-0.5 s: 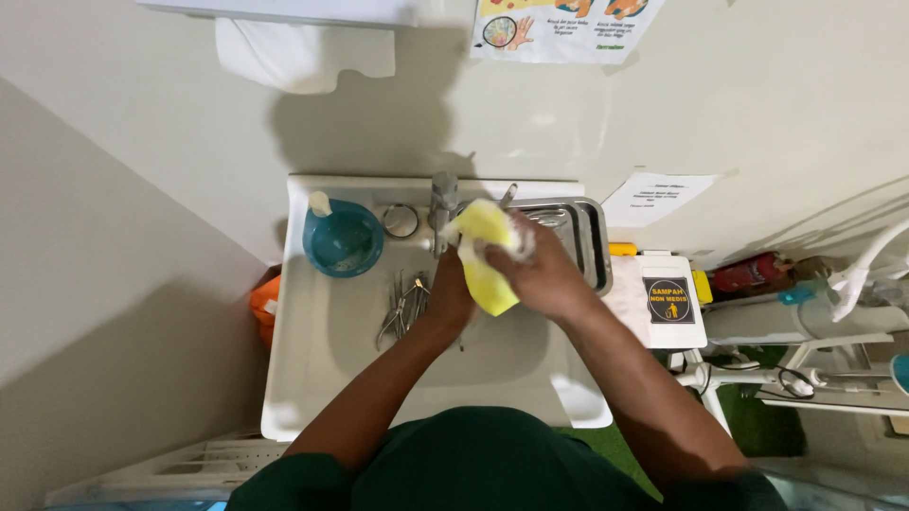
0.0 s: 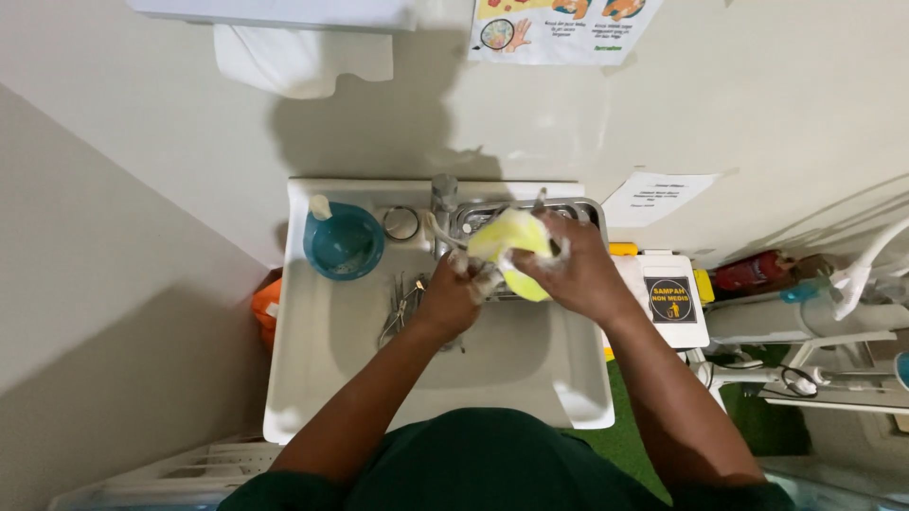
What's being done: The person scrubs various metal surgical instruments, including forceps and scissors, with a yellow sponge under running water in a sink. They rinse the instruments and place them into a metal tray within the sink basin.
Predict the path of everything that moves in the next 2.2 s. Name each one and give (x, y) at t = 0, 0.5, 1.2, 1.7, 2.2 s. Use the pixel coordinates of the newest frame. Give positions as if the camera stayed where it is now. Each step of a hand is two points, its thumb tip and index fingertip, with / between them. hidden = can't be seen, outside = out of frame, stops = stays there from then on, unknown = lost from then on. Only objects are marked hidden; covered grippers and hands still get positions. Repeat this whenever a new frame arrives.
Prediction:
yellow sponge: (514, 250) (532, 231) (532, 272) (549, 269) (533, 273)
soapy metal forceps: (480, 254) (485, 248) (462, 237) (465, 230) (482, 242)
left hand: (499, 276)/(494, 256) (470, 228)/(493, 225) (458, 213)/(486, 196) (467, 215)/(469, 189) (483, 240)/(495, 212)
right hand: (513, 258)/(518, 228) (533, 231)/(542, 213) (533, 290)/(526, 264) (547, 273)/(554, 255) (534, 258)/(539, 246)

